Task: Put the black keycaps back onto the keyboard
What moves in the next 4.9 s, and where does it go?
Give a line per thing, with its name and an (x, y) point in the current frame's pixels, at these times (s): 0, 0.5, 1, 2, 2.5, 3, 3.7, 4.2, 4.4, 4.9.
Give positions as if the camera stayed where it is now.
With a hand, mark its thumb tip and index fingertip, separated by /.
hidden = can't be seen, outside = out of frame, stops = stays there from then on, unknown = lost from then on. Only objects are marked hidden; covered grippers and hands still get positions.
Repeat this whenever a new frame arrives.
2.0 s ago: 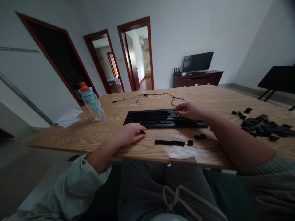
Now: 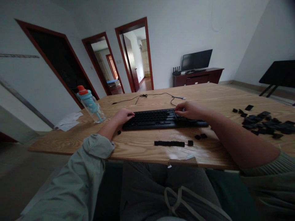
black keycap: (156, 143) (156, 143) (156, 143) (137, 114) (137, 114) (136, 113) (136, 115) hidden hidden hidden
left hand: (133, 116)/(135, 116) (133, 117)/(134, 118) (154, 147)/(156, 143) (137, 115)/(137, 114) (137, 116)/(138, 116) (136, 116)/(137, 115) (135, 117)/(138, 117) (137, 117)/(140, 117) (152, 133)/(156, 131) (163, 147)/(164, 143)

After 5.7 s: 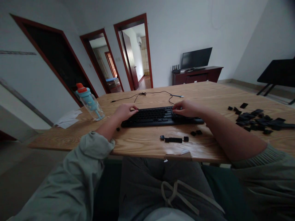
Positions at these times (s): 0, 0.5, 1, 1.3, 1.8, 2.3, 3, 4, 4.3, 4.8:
black keycap: (162, 138) (162, 138) (162, 138) (162, 138) (162, 138) (163, 138) (139, 110) (141, 111) (141, 111) hidden
left hand: (138, 112)/(138, 112) (138, 113)/(139, 113) (138, 113)/(139, 113) (136, 115)/(140, 115) (162, 136)/(166, 133) (162, 142)/(164, 140) (139, 112)/(140, 110) (140, 113)/(142, 113) stops

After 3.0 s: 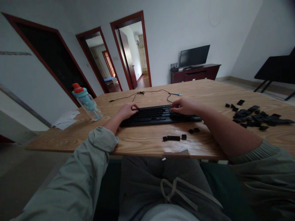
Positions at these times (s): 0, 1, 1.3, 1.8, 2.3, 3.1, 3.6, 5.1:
black keycap: (165, 139) (165, 139) (165, 139) (165, 139) (165, 139) (160, 132) (142, 110) hidden
left hand: (137, 111)/(138, 109) (138, 112)/(140, 112) (138, 112)/(140, 112) (137, 113)/(141, 114) (134, 113)/(139, 110) (158, 132)/(160, 131) (142, 111)/(143, 111) (169, 140)/(172, 137)

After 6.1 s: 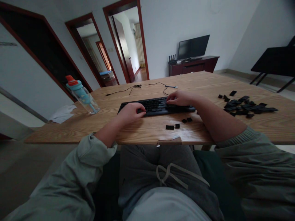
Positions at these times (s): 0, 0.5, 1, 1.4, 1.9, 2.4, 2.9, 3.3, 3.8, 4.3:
black keycap: (144, 110) (141, 102) (140, 102) (140, 102) (140, 103) (139, 103) (140, 103) hidden hidden hidden
black keycap: (168, 127) (168, 127) (168, 127) (168, 127) (168, 127) (168, 127) (168, 127) (168, 127) (168, 127) (155, 114)
left hand: (144, 113)/(145, 113) (141, 104)/(142, 103) (141, 103)/(141, 104) (141, 103)/(141, 104) (141, 104)/(141, 105) (140, 104)/(141, 104) (140, 104)/(141, 103) (139, 105)/(142, 107) (119, 95)/(122, 95) unknown
right hand: (167, 104)/(168, 104) (168, 103)/(168, 103) (168, 102)/(167, 103) (167, 102)/(167, 102) (167, 102)/(167, 102) (167, 103)/(167, 103) (167, 103)/(167, 103) (167, 103)/(167, 103) (168, 126)/(164, 123) (156, 115)/(154, 116)

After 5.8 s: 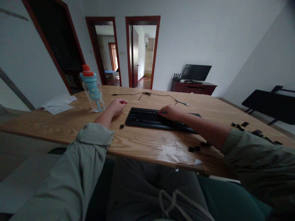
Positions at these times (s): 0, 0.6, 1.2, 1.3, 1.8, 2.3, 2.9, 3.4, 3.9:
left hand: (125, 105)/(127, 104) (125, 105)/(127, 104) (126, 105)/(127, 105) (125, 105)/(127, 105) (126, 109)/(128, 108) (127, 108)/(128, 108) (127, 109)/(128, 108) (132, 109)/(133, 108) (133, 108)/(133, 110)

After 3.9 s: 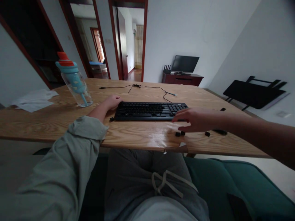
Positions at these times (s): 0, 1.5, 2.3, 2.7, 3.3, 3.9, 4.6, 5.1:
black keycap: (177, 134) (152, 102) (150, 105) (150, 105) (150, 105) (151, 104) hidden hidden
left hand: (122, 100)/(122, 103) (118, 100)/(119, 100) (118, 101)/(119, 100) (118, 101)/(120, 100) (118, 100)/(119, 100) (118, 100)/(119, 100) (117, 99)/(118, 99) (116, 98)/(116, 99)
right hand: (178, 127)/(171, 123) (154, 102)/(152, 103) (151, 106)/(150, 107) (152, 107)/(150, 107) (152, 107)/(150, 106) (152, 107)/(151, 105) (155, 107)/(150, 105) (189, 130)/(180, 128)

